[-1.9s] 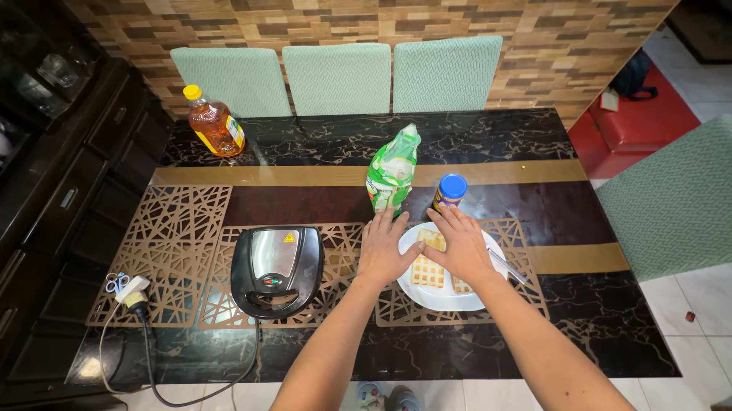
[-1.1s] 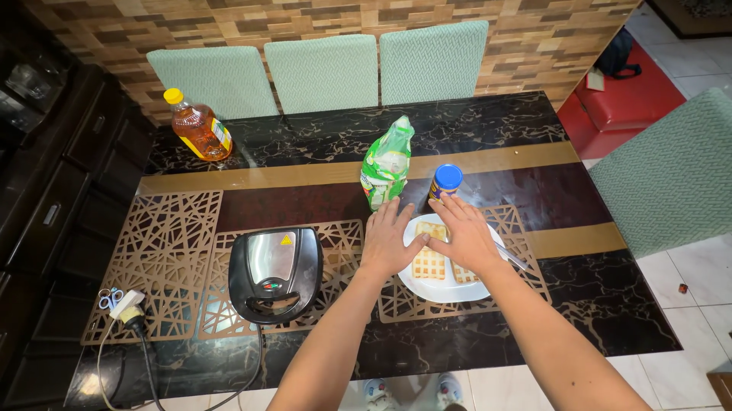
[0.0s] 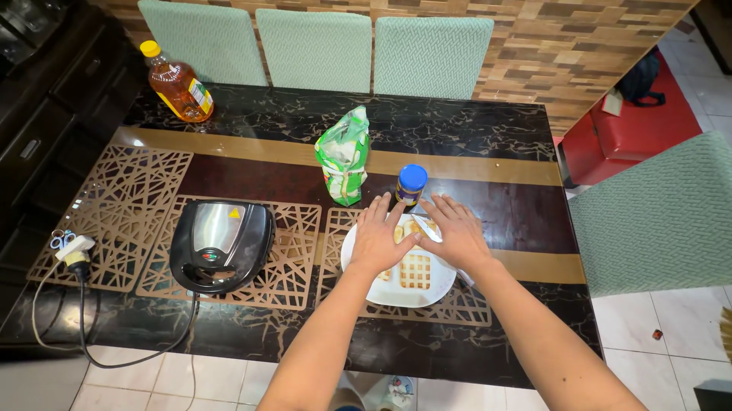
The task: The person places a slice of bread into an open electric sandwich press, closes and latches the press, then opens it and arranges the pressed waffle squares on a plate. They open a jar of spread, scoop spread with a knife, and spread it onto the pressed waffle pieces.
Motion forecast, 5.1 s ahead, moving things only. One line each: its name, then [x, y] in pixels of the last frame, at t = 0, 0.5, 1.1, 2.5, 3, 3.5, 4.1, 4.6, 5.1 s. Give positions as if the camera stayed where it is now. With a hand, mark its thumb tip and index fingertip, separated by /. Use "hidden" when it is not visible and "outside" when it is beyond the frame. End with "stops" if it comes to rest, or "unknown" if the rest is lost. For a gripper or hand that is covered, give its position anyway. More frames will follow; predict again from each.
left hand: [417, 237]/[402, 201] [415, 235]/[400, 200] [403, 230]/[395, 195] [400, 244]/[389, 216] [403, 225]/[394, 195] [413, 191]/[407, 158] [409, 188]/[407, 155] [411, 185]/[410, 152] [416, 179]/[409, 160]
right hand: [416, 239]/[422, 200] [414, 238]/[420, 201] [403, 232]/[415, 198] [413, 252]/[420, 221] [416, 234]/[423, 205] [413, 211]/[425, 182] [408, 199]/[424, 167] [407, 193]/[423, 167] [408, 193]/[421, 168]

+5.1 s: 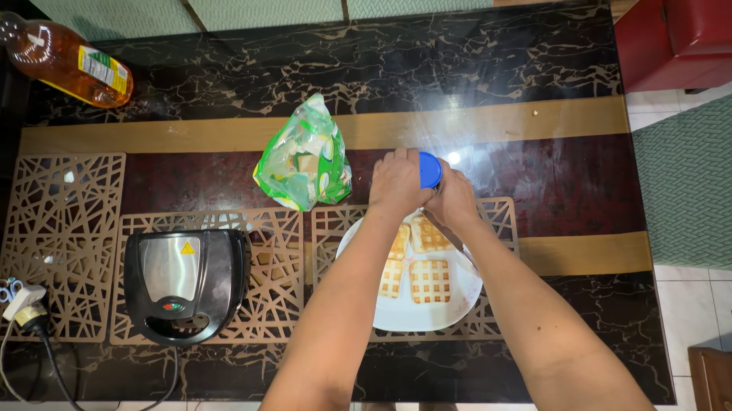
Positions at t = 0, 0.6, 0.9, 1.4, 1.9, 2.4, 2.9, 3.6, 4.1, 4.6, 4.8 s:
jar of peanut butter spread: [426, 184] [428, 182] [425, 183] [416, 179] [416, 177] [412, 181] [411, 178] [420, 160] [428, 143] [435, 141] [437, 138]
blue jar lid: [423, 170] [426, 168] [418, 153] [378, 178] stops
left hand: [428, 187]/[415, 158] [432, 187]/[426, 148] [432, 163]/[407, 123] [392, 186]/[366, 151] [384, 201]/[363, 158] [409, 206]/[392, 160] [409, 195]/[397, 159] [421, 182]/[405, 143] [434, 175]/[413, 127] [434, 171]/[421, 118] [445, 168]/[420, 109]
right hand: [416, 198]/[432, 160] [418, 196]/[433, 162] [413, 198]/[428, 162] [404, 195]/[427, 160] [403, 195]/[426, 161] [403, 197]/[423, 160] [402, 197]/[423, 158] [413, 188]/[432, 141] [422, 183]/[445, 129] [427, 183]/[461, 117] [429, 180]/[468, 111]

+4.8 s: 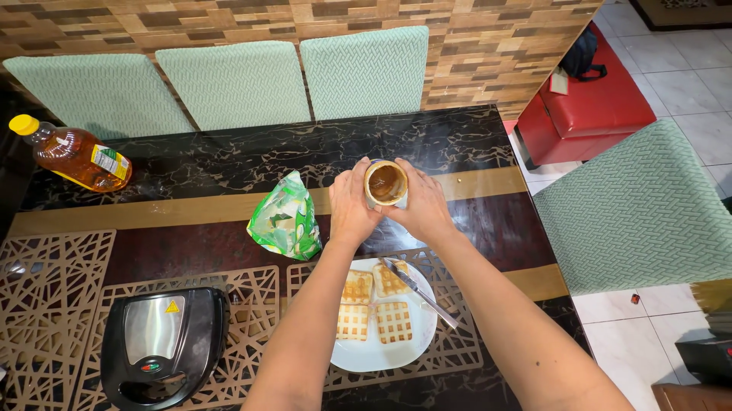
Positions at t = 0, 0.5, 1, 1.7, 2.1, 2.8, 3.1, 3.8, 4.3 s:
metal table knife: [420, 292] [420, 292] [415, 287] [418, 290] [435, 258] [437, 224] [445, 212] [431, 192] [415, 184]
right hand: [378, 210]/[399, 159] [382, 215]/[409, 160] [433, 319]/[443, 302] [438, 312]/[447, 313] [447, 292]/[457, 294] [457, 266]/[458, 247] [480, 251]/[464, 224] [458, 225]/[438, 198] [435, 208]/[421, 184]

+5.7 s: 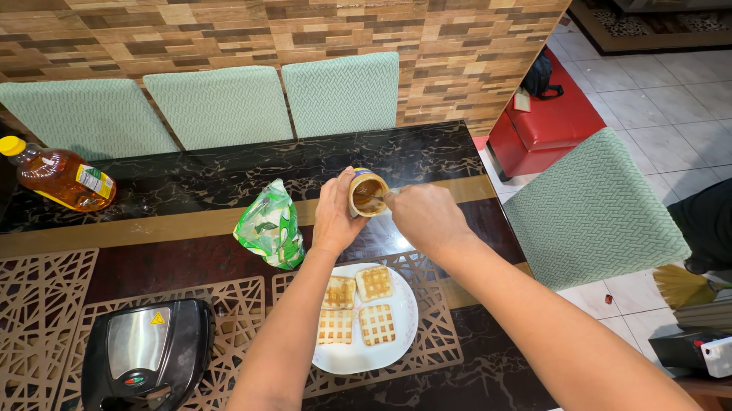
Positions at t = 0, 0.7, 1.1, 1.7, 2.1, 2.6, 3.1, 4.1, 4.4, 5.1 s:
jar of peanut butter spread: [366, 192] [365, 189] [361, 193] [352, 195] [353, 196] [351, 201] [352, 213] [353, 239] stops
metal table knife: [388, 200] [391, 203] [394, 204] [398, 200] [400, 199] [398, 200] [402, 204] [406, 221] [402, 216] [402, 215]
left hand: [370, 215]/[352, 168] [368, 211]/[350, 167] [364, 213]/[344, 170] [357, 214]/[334, 176] [361, 214]/[338, 178] [360, 221]/[338, 188] [363, 230]/[339, 203] [364, 257]/[344, 229] [364, 256]/[342, 229] [364, 261]/[331, 225]
right hand: [402, 206]/[394, 199] [400, 208]/[389, 199] [409, 210]/[402, 202] [420, 205]/[412, 197] [421, 205]/[414, 198] [420, 206]/[412, 198] [423, 210]/[416, 204] [433, 227]/[420, 223] stops

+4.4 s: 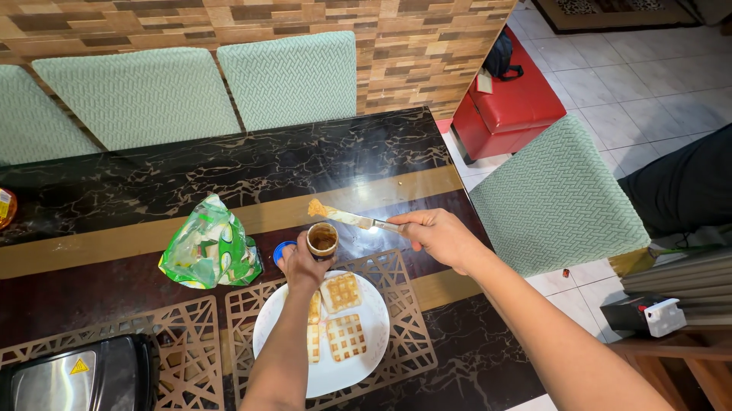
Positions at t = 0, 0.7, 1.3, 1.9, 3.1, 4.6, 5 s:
metal table knife: [372, 223] [372, 221] [371, 226] [370, 233] [373, 258] [368, 301] [368, 304]
left hand: [335, 261]/[309, 233] [335, 265]/[296, 229] [334, 253]/[298, 214] [336, 245]/[293, 201] [332, 279]/[285, 239] [313, 350]/[295, 344] [314, 351]/[295, 344]
right hand: [406, 231]/[389, 226] [408, 232]/[392, 226] [403, 241]/[388, 234] [404, 252]/[391, 243] [405, 277]/[391, 267] [399, 316]/[386, 308] [400, 320]/[386, 313]

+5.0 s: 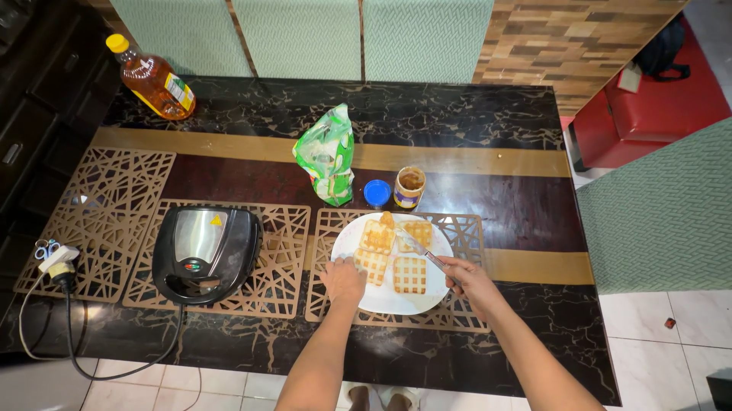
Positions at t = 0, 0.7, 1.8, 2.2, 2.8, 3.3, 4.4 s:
metal table knife: [422, 248] [423, 257] [422, 265] stops
toasted waffle square: [371, 267] [374, 271] [366, 250] [371, 255] [374, 256] [374, 253] [370, 250]
left hand: [364, 274]/[350, 264] [364, 276]/[352, 261] [358, 253]/[364, 242] [355, 242]/[363, 243] [358, 240]/[369, 243] [355, 235]/[368, 239] [349, 233]/[363, 239]
right hand: [447, 269]/[436, 262] [447, 277]/[436, 270] [450, 286]/[439, 280] [449, 292]/[439, 284] [445, 292]/[438, 279] [439, 296]/[433, 280] [444, 292]/[436, 280]

